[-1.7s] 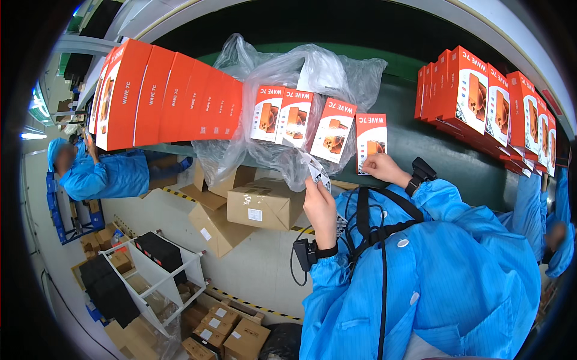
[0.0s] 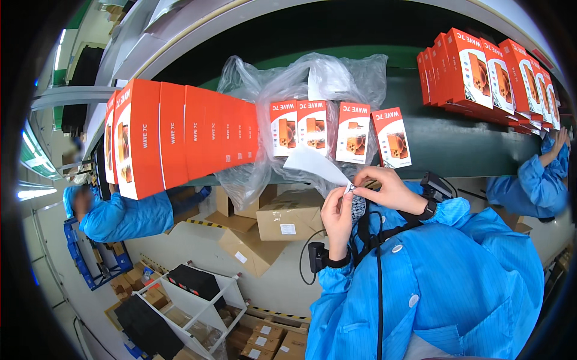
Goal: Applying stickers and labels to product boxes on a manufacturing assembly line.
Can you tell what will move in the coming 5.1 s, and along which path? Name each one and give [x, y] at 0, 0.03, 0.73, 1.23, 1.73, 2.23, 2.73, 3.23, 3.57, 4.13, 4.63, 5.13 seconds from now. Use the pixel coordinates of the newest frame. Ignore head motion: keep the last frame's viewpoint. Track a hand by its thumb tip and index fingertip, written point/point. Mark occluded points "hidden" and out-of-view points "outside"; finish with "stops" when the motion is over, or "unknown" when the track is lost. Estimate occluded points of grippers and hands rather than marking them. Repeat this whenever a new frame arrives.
sheet of triangular stickers: [335, 177] [327, 172] [341, 195] [326, 194] [324, 193] [308, 182] [293, 172] [286, 163] [277, 163] [276, 161] [287, 159] [301, 176]
left hand: [349, 194]/[349, 189] [347, 193]/[347, 189] [331, 187]/[331, 179] [330, 198]/[333, 197] [329, 197]/[331, 196] [313, 190]/[302, 182] [308, 184]/[301, 182] [293, 176]/[289, 176] [285, 182]/[282, 181] [285, 181]/[282, 179] [290, 179]/[288, 179] [299, 177]/[300, 173]
right hand: [357, 193]/[357, 186] [356, 192]/[356, 185] [348, 157]/[350, 157] [348, 158]/[350, 158] [348, 158]/[349, 158] [324, 181]/[330, 173] [318, 181]/[317, 172] [306, 175]/[309, 171] [311, 155]/[314, 154] [313, 154]/[315, 154] [301, 166]/[308, 158] [304, 175]/[304, 168]

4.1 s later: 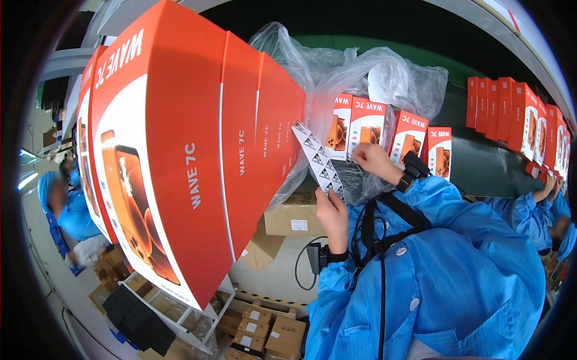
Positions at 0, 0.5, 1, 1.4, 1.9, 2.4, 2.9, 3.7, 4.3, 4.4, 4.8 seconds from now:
sheet of triangular stickers: [321, 166] [338, 166] [361, 193] [370, 153] [324, 143] [312, 147] [317, 159] [318, 159] [321, 153] [326, 145] [317, 127]
red and white phone box: [339, 127] [339, 127] [339, 127] [339, 127] [339, 127] [339, 127] [339, 127] [339, 127] [339, 127] [339, 127] [357, 115]
red and white phone box: [368, 126] [368, 126] [368, 126] [368, 126] [368, 126] [368, 126] [368, 126] [368, 126] [368, 126] [394, 138] [376, 133]
left hand: [332, 191]/[328, 188] [339, 190]/[336, 189] [356, 192]/[356, 186] [379, 187]/[378, 180] [315, 138]/[314, 133] [315, 156]/[317, 151] [316, 168]/[313, 163] [317, 167]/[315, 163] [327, 171]/[329, 166] [333, 160]/[332, 154] [323, 136]/[324, 131]
right hand: [356, 158]/[357, 157] [354, 177]/[364, 168] [369, 194]/[370, 186] [388, 187]/[389, 182] [408, 179]/[411, 176] [375, 152]/[377, 153] [350, 154]/[351, 154] [349, 154]/[352, 154] [392, 158]/[398, 145] [394, 164]/[403, 146] [377, 148]/[379, 137]

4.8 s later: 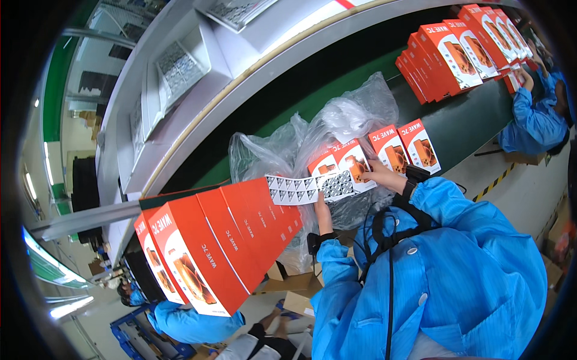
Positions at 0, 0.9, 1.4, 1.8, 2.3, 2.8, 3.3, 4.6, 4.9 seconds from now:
sheet of triangular stickers: [312, 188] [369, 182] [373, 168] [430, 141] [460, 45] [443, 52] [436, 97] [421, 131] [420, 136]
red and white phone box: [324, 167] [398, 147] [394, 141] [475, 77] [465, 17] [468, 30] stops
red and white phone box: [354, 166] [436, 144] [417, 146] [500, 102] [490, 28] stops
clear plastic bag: [347, 121] [347, 121] [347, 121] [347, 121] [347, 121] [347, 121] [347, 121] [389, 196] [374, 193]
left hand: [319, 193]/[320, 187] [371, 189]/[372, 182] [381, 176]/[383, 171] [440, 154]/[432, 139] [456, 47]/[455, 47] [442, 61]/[442, 54] [447, 121]/[444, 106] [388, 212]/[383, 215] [389, 235]/[381, 231]
right hand: [360, 178]/[359, 168] [442, 157]/[441, 137] [425, 162]/[418, 151] [512, 130]/[493, 100] [497, 44]/[491, 35] [494, 84]/[503, 77] [491, 108]/[488, 98] [427, 131]/[429, 123] [411, 175]/[398, 163]

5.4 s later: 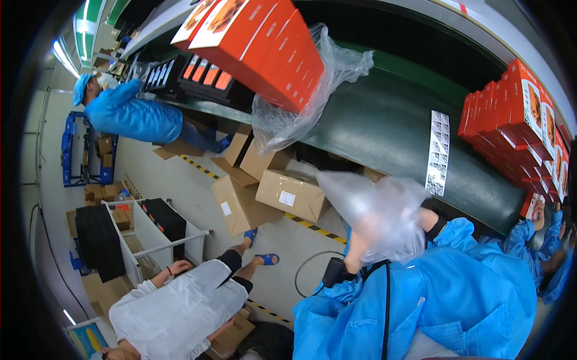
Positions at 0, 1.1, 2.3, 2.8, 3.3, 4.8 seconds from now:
clear plastic bag: [383, 216] [348, 173] hidden hidden hidden hidden
left hand: [379, 228]/[381, 221] [314, 161]/[310, 159] [332, 151]/[326, 146] [352, 152]/[350, 150] [352, 159]/[352, 158] [212, 95]/[216, 91]
right hand: [399, 195]/[389, 189] [373, 169]/[372, 166] [346, 147]/[348, 142] [343, 143]/[345, 138] [374, 144]/[375, 137] [363, 132]/[357, 130]

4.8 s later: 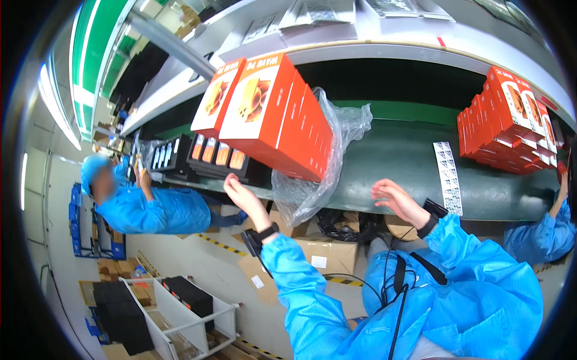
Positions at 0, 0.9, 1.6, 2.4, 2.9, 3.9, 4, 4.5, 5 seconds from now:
stack of red and white phone boxes: [261, 103] [265, 114] [414, 162] [391, 173] [365, 179] [387, 161] [387, 164] [395, 169] [395, 160]
stack of red and white phone boxes: [216, 97] [218, 101] [369, 135] [363, 155] [342, 157] [361, 144] [361, 148] [364, 153] [364, 153]
left hand: [230, 182]/[232, 177] [232, 146]/[241, 144] [346, 170]/[352, 167] [345, 170]/[350, 168] [330, 161]/[339, 159] [336, 149]/[350, 146] [338, 154]/[349, 152] [338, 176]/[342, 175] [311, 169]/[290, 151]
right hand: [381, 189]/[375, 189] [312, 117]/[320, 110] [436, 157]/[418, 149] [406, 173]/[405, 166] [387, 184]/[391, 172] [406, 156]/[402, 148] [408, 157]/[402, 147] [425, 156]/[420, 150] [405, 146]/[404, 136]

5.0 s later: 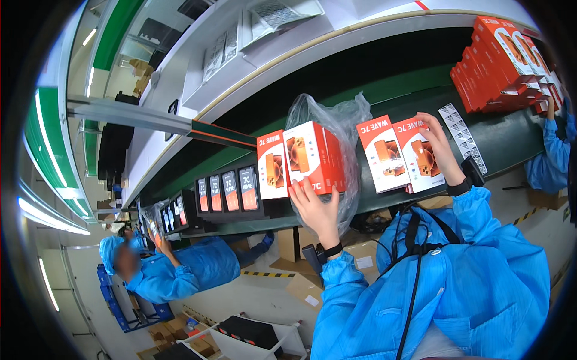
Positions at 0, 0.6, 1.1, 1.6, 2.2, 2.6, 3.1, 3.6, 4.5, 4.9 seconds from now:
sheet of triangular stickers: [463, 137] [463, 137] [463, 137] [458, 142] [472, 148] [470, 136] [443, 160] [441, 160] [419, 180] [420, 172]
stack of red and white phone boxes: [420, 154] [421, 150] [422, 155] [449, 142] stops
stack of red and white phone boxes: [383, 154] [383, 154] [378, 157] [389, 156] [419, 139] stops
left hand: [333, 187]/[305, 178] [333, 200]/[313, 197] [367, 175]/[376, 173] [384, 174]/[390, 173] [396, 166]/[388, 161] [475, 169]/[456, 150] [450, 183]/[432, 173] [451, 186]/[439, 174] [429, 201]/[414, 193] [432, 198]/[417, 190]
right hand: [423, 131]/[417, 120] [432, 139]/[430, 129] [431, 162]/[419, 160] [469, 167]/[485, 154] [472, 162]/[476, 155] [481, 177]/[476, 159] [461, 181]/[461, 169] [459, 182]/[459, 177] [454, 179]/[454, 178] [454, 179]/[454, 179]

